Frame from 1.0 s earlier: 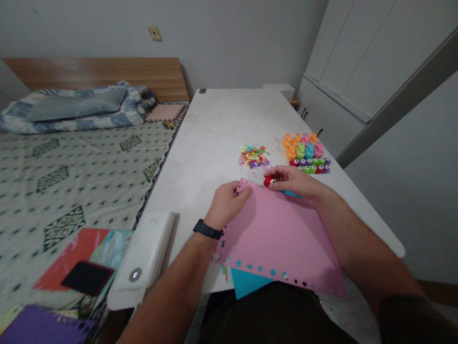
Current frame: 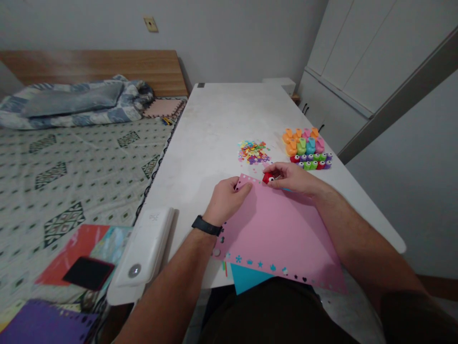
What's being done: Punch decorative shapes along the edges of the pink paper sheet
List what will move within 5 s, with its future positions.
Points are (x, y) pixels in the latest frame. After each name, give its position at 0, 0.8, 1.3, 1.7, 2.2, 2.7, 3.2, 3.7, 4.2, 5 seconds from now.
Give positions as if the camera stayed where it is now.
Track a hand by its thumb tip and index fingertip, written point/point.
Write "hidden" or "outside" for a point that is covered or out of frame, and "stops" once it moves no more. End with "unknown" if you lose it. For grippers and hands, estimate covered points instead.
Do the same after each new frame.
right hand: (268, 186)/(264, 174) (266, 190)/(260, 180) (266, 191)/(261, 182) (266, 190)/(261, 182) (266, 191)/(261, 183) (264, 192)/(263, 184) (265, 193)/(263, 186) (264, 192)/(262, 187) (264, 193)/(262, 186) (263, 187)/(260, 181)

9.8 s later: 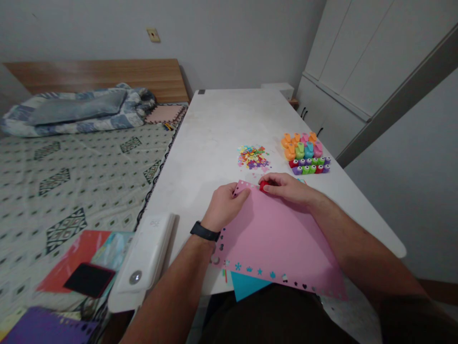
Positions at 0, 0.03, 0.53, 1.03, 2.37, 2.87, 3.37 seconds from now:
red craft punch with eyes: (264, 185) (264, 185) (264, 186) (267, 186) (279, 182) (276, 185) (276, 186)
left hand: (249, 190)/(246, 199) (249, 190)/(246, 199) (248, 189)/(244, 199) (248, 190)/(244, 198) (256, 188)/(252, 195) (264, 195)/(259, 197) (266, 196)/(260, 196)
right hand: (263, 189)/(259, 188) (263, 189)/(259, 187) (263, 190)/(260, 189) (266, 190)/(263, 188) (267, 190)/(269, 191) (264, 191)/(267, 195) (264, 192)/(267, 195)

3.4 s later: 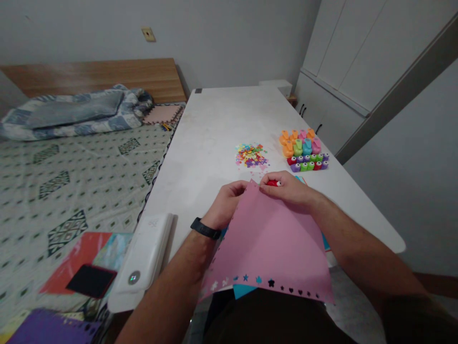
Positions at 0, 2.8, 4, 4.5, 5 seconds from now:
pink paper sheet: (271, 238) (269, 238) (276, 247) (273, 244) (267, 238)

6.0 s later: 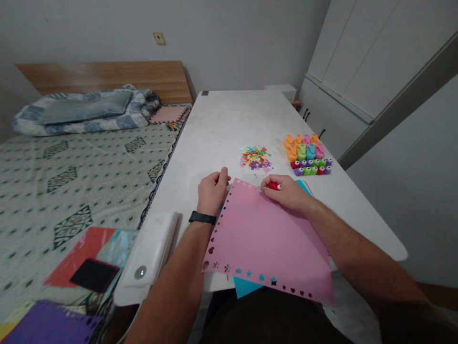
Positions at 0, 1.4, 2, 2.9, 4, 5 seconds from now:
pink paper sheet: (270, 236) (270, 231) (270, 233) (276, 235) (274, 237) (270, 219)
red craft punch with eyes: (274, 186) (341, 169) (344, 169) (353, 169) hidden (332, 169)
orange craft punch: (288, 142) (288, 142) (288, 142) (288, 142) (286, 137) (266, 170)
left hand: (229, 169)/(231, 183) (248, 188)/(247, 192) (249, 189)/(248, 194) (253, 188)/(249, 195) (248, 190)/(247, 198) (246, 183)/(246, 190)
right hand: (264, 191)/(264, 192) (333, 173)/(337, 167) (334, 173)/(339, 165) (342, 173)/(347, 165) (282, 134)/(287, 132) (265, 165)/(266, 162)

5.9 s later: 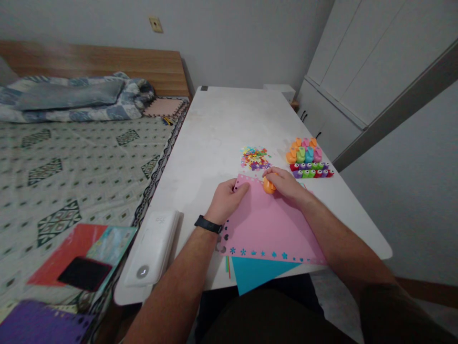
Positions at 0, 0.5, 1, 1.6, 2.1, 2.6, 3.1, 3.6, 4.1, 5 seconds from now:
pink paper sheet: (269, 220) (269, 220) (269, 219) (269, 219) (269, 220) (269, 220) (269, 220) (270, 220) (272, 222) (270, 235)
orange craft punch: (269, 184) (269, 185) (268, 185) (269, 185) (269, 186) (268, 187) (267, 187) (273, 175) (272, 165) (226, 158)
right hand: (266, 177)/(263, 178) (264, 172)/(265, 178) (265, 170)/(266, 179) (266, 171)/(266, 178) (266, 171)/(265, 178) (265, 171)/(265, 178) (266, 171)/(265, 178) (275, 163)/(272, 168) (274, 149)/(272, 157) (225, 144)/(228, 153)

